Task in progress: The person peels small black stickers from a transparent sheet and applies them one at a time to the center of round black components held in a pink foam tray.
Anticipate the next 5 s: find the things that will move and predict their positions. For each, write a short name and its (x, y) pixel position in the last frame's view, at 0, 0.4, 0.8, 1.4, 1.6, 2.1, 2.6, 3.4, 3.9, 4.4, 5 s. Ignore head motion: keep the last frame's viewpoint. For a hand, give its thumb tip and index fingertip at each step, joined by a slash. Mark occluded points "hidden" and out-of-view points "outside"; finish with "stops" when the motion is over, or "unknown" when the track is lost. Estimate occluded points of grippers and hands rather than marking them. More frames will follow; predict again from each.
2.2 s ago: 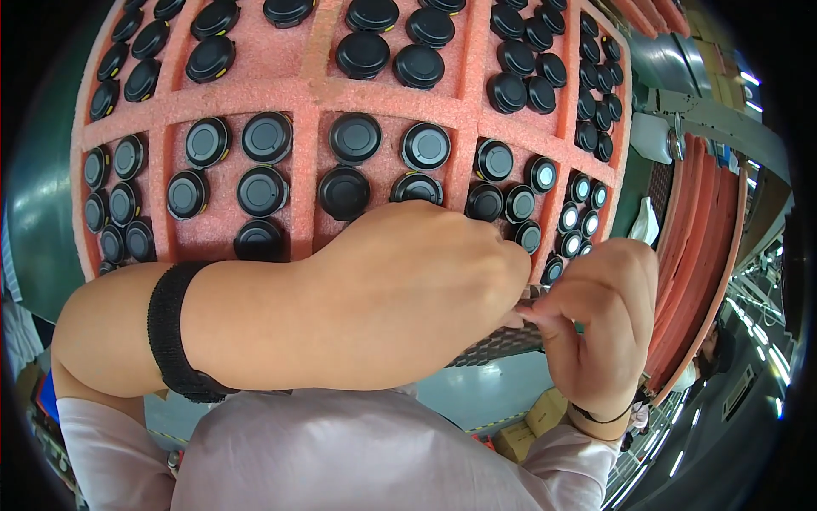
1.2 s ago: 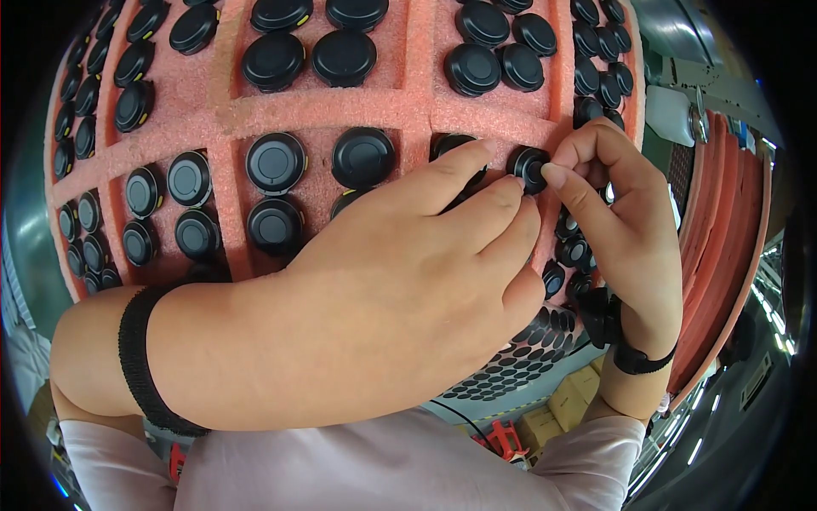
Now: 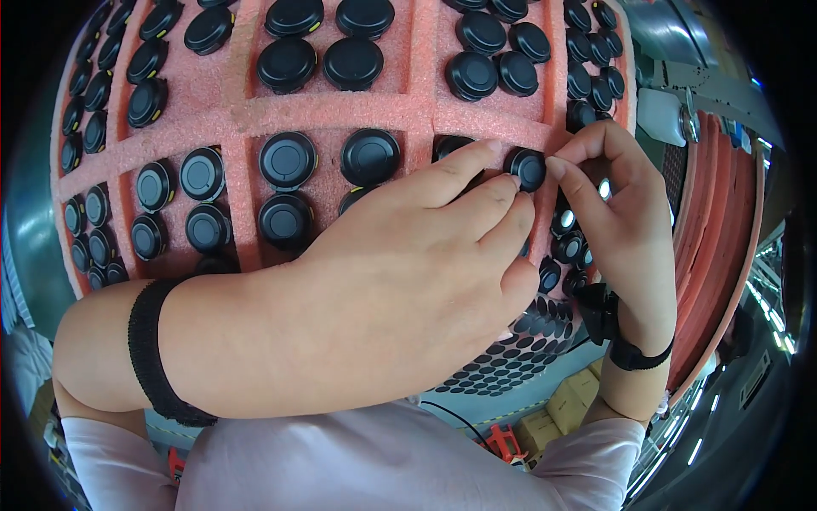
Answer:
transparent sheet of black stickers: (511, 350) (533, 405) (461, 468) (364, 449) (350, 420) (420, 388) (514, 371) (527, 355) (524, 362) (519, 357) (523, 369)
pink foam tray of round black components: (328, 112) (328, 112) (328, 112) (330, 77) (344, 62) (331, 85) (333, 85) (320, 92) stops
small round black sticker: hidden hidden hidden hidden hidden hidden hidden hidden hidden (522, 362) (543, 372)
left hand: (468, 325)/(480, 271) (481, 392)/(488, 358) (401, 466)/(409, 448) (308, 436)/(306, 427) (287, 419)/(279, 407) (368, 398)/(364, 384) (471, 379)/(480, 358) (510, 372)/(522, 350) (508, 368)/(519, 356) (505, 368)/(515, 351) (500, 377)/(493, 351)
right hand: (551, 176)/(557, 169) (564, 208)/(541, 166) (546, 177)/(531, 137) (588, 242)/(609, 215) (569, 230)/(582, 192) (554, 247)/(575, 210) (555, 246)/(570, 202) (529, 358)/(549, 338) (524, 366)/(537, 364) (519, 360)/(533, 360) (538, 359)/(556, 354)

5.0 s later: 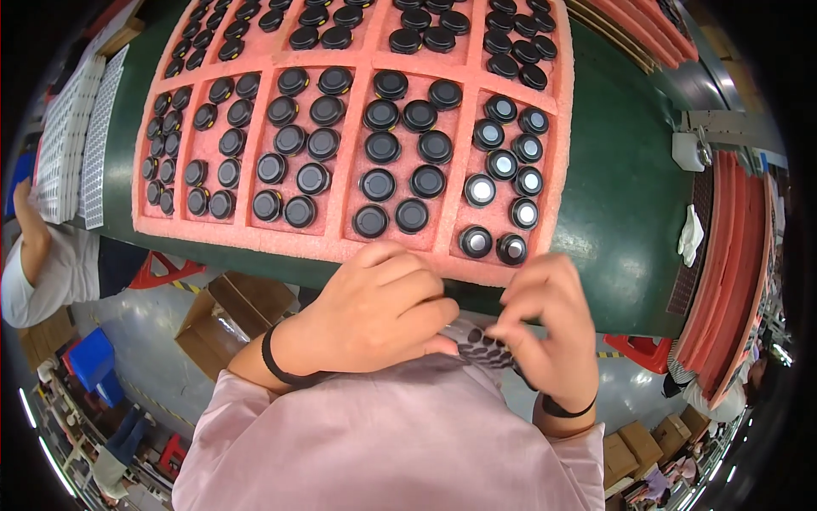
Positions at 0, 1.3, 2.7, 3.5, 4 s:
transparent sheet of black stickers: (475, 342) (475, 336) (481, 327) (501, 349) (498, 342)
small round black sticker: (489, 335) (475, 238) stops
small round black sticker: hidden hidden (496, 313) (514, 248) (508, 244)
left hand: (448, 348)/(439, 308) (450, 339)/(434, 305) (475, 329)/(469, 304) (482, 347)/(463, 317) (482, 338)/(461, 307)
right hand: (490, 326)/(508, 315) (491, 241)/(502, 239) (499, 316)/(510, 314) (523, 255)/(533, 249) (521, 246)/(529, 244)

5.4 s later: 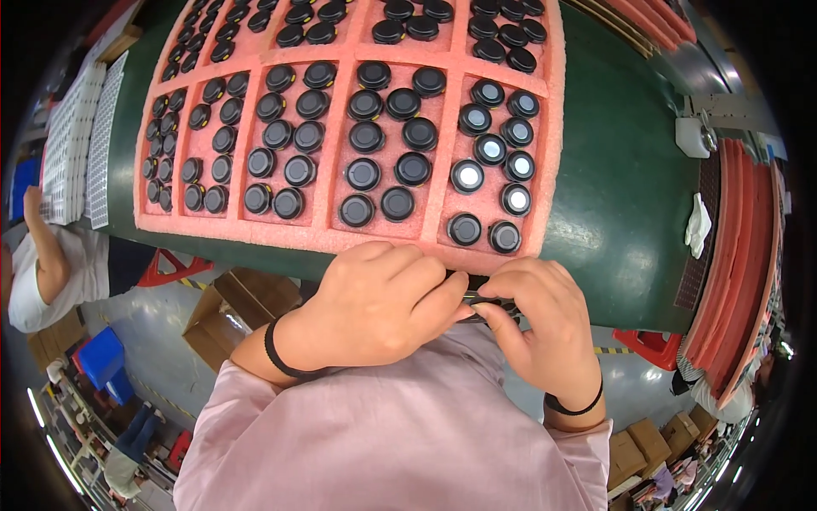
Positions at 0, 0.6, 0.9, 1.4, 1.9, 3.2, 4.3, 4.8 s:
transparent sheet of black stickers: (483, 309) (485, 300) (487, 307) (470, 307) (472, 300) (485, 295) (502, 314) (502, 314)
small round black sticker: hidden (474, 298) (475, 300) (469, 175) stops
small round black sticker: hidden hidden hidden hidden hidden (507, 272) (520, 196) (517, 197)
left hand: (454, 310)/(459, 278) (454, 306)/(450, 281) (458, 311)/(452, 287) (461, 285)/(455, 255) (456, 274)/(446, 253) (470, 280)/(463, 256) (490, 296)/(496, 268) (492, 295)/(495, 269)
right hand: (485, 307)/(492, 293) (482, 306)/(490, 291) (491, 307)/(494, 294) (509, 226)/(518, 212) (488, 178)/(496, 173) (511, 284)/(525, 267) (533, 202)/(539, 199) (531, 200)/(538, 197)

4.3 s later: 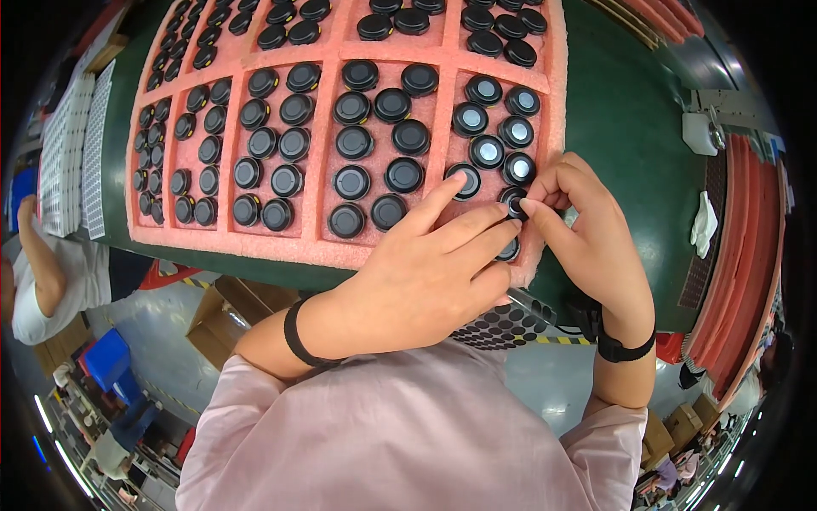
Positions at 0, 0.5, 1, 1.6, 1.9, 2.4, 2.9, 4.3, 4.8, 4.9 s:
transparent sheet of black stickers: (498, 322) (499, 321) (508, 313) (498, 299) (497, 294) (491, 299) (510, 330) (504, 311) (505, 282) (506, 281)
small round black sticker: hidden hidden hidden (538, 280) (539, 269) (537, 270) (524, 171) (522, 167) (515, 168) (515, 168)
left hand: (487, 303)/(492, 276) (488, 302)/(491, 276) (487, 296)/(480, 271) (480, 289)/(473, 265) (478, 282)/(467, 256) (475, 281)/(467, 254) (506, 293)/(500, 264) (502, 272)/(498, 247) (467, 265)/(467, 230) (469, 266)/(469, 234)
right hand: (532, 206)/(538, 202) (530, 203)/(537, 200) (549, 230)/(561, 223) (531, 292)/(557, 277) (533, 281)/(558, 269) (532, 280)/(557, 266) (537, 184)/(549, 175) (538, 167)/(544, 166) (563, 265)/(577, 245) (559, 275)/(578, 250)

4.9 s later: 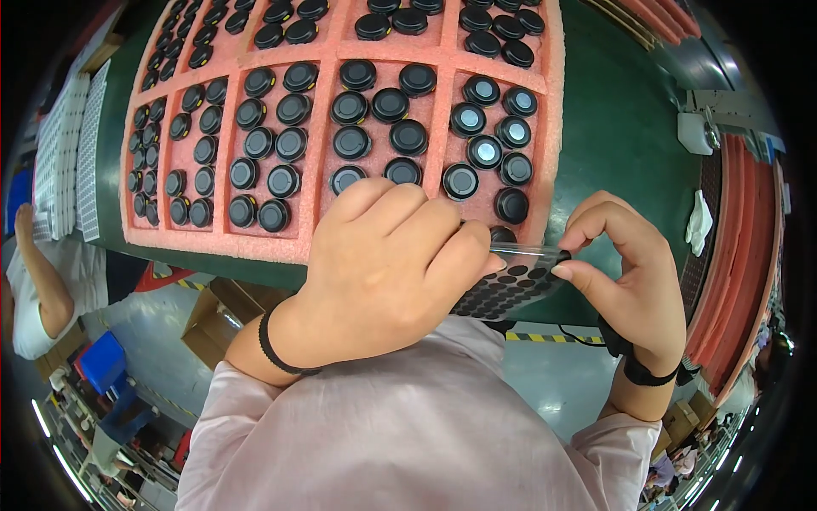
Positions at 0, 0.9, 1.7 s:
transparent sheet of black stickers: (506, 281) (479, 310) hidden
small round black sticker: (563, 257) (490, 154) (489, 154)
right hand: (557, 275)/(576, 250) (509, 166)/(523, 157) (505, 152)/(508, 149)

